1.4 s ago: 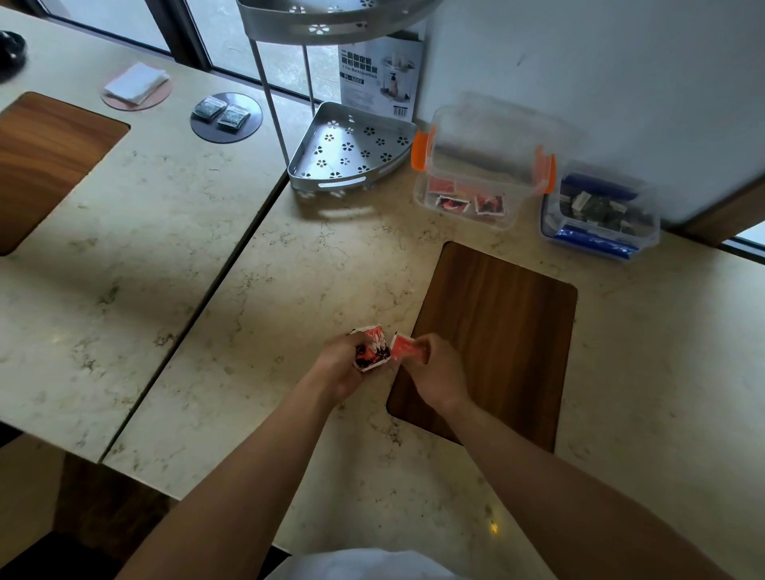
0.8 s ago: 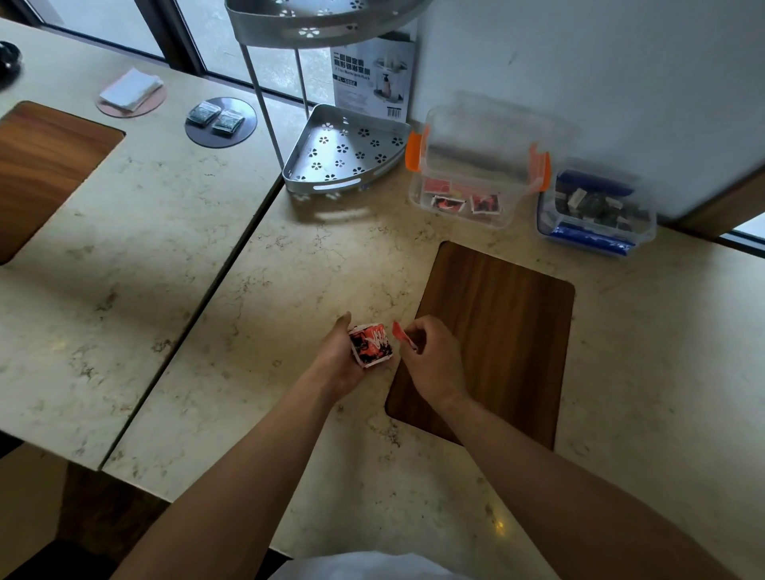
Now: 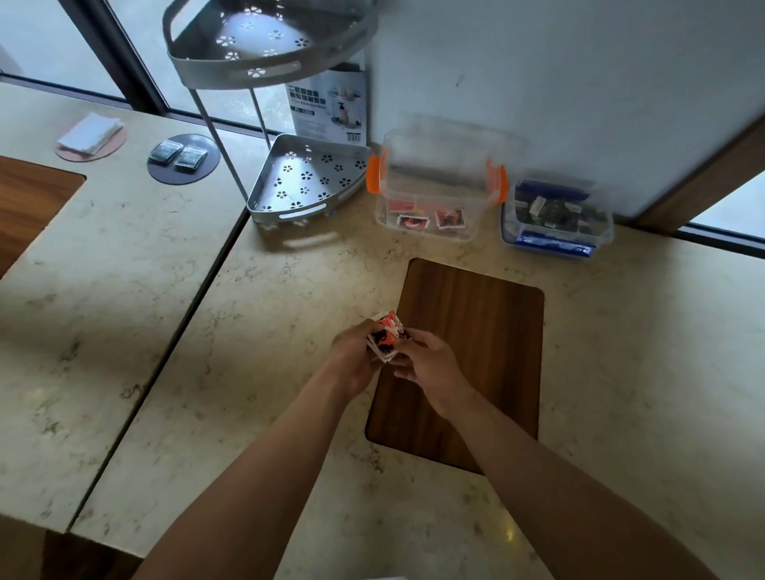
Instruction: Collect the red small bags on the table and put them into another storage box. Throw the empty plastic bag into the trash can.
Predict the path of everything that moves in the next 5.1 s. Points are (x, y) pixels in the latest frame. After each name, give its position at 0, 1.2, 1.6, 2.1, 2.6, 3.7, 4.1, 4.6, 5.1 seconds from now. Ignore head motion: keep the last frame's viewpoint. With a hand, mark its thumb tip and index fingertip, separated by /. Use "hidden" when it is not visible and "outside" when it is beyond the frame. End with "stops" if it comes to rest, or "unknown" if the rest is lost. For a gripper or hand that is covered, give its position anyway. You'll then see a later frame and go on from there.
stack of small red packets: (386, 337) (438, 178) (437, 194) (436, 193) (436, 193) (436, 193) (436, 193) hidden hidden
left hand: (384, 331)/(388, 331) (422, 181)/(418, 186) (424, 199)/(416, 198) (437, 171)/(425, 163) (457, 179)/(443, 157) (620, 462)/(599, 436) outside/(630, 544) outside outside
right hand: (398, 340)/(400, 334) (455, 177)/(458, 175) (449, 182)/(453, 183) (456, 163)/(458, 161) (537, 188)/(542, 175) (690, 536)/(699, 511) outside outside outside

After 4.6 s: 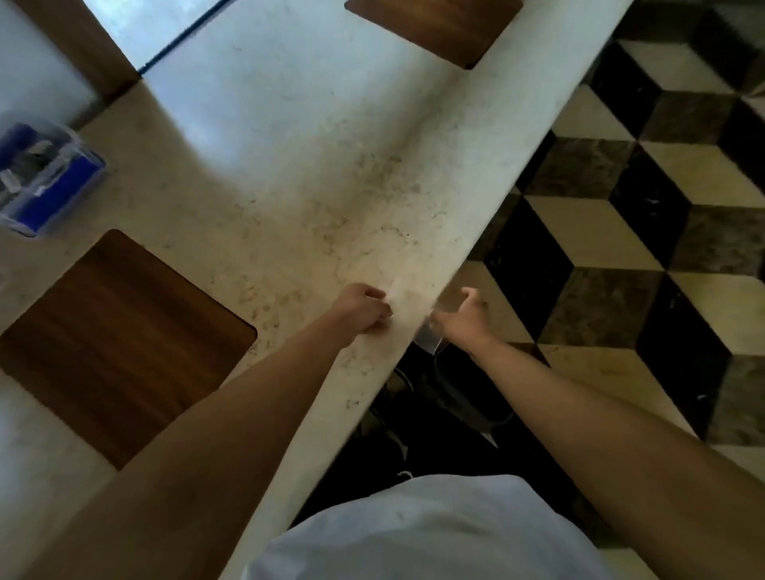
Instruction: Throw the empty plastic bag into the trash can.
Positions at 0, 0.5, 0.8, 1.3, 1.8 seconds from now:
empty clear plastic bag: (415, 318) (507, 365) (523, 377) (489, 372) (466, 376)
left hand: (390, 318)/(386, 305) (486, 350)/(483, 355) (495, 370)/(495, 374) (473, 362)/(475, 366) (453, 367)/(442, 360)
right hand: (431, 314)/(461, 298) (518, 383)/(529, 368) (536, 394)/(542, 388) (497, 384)/(493, 384) (477, 385)/(473, 389)

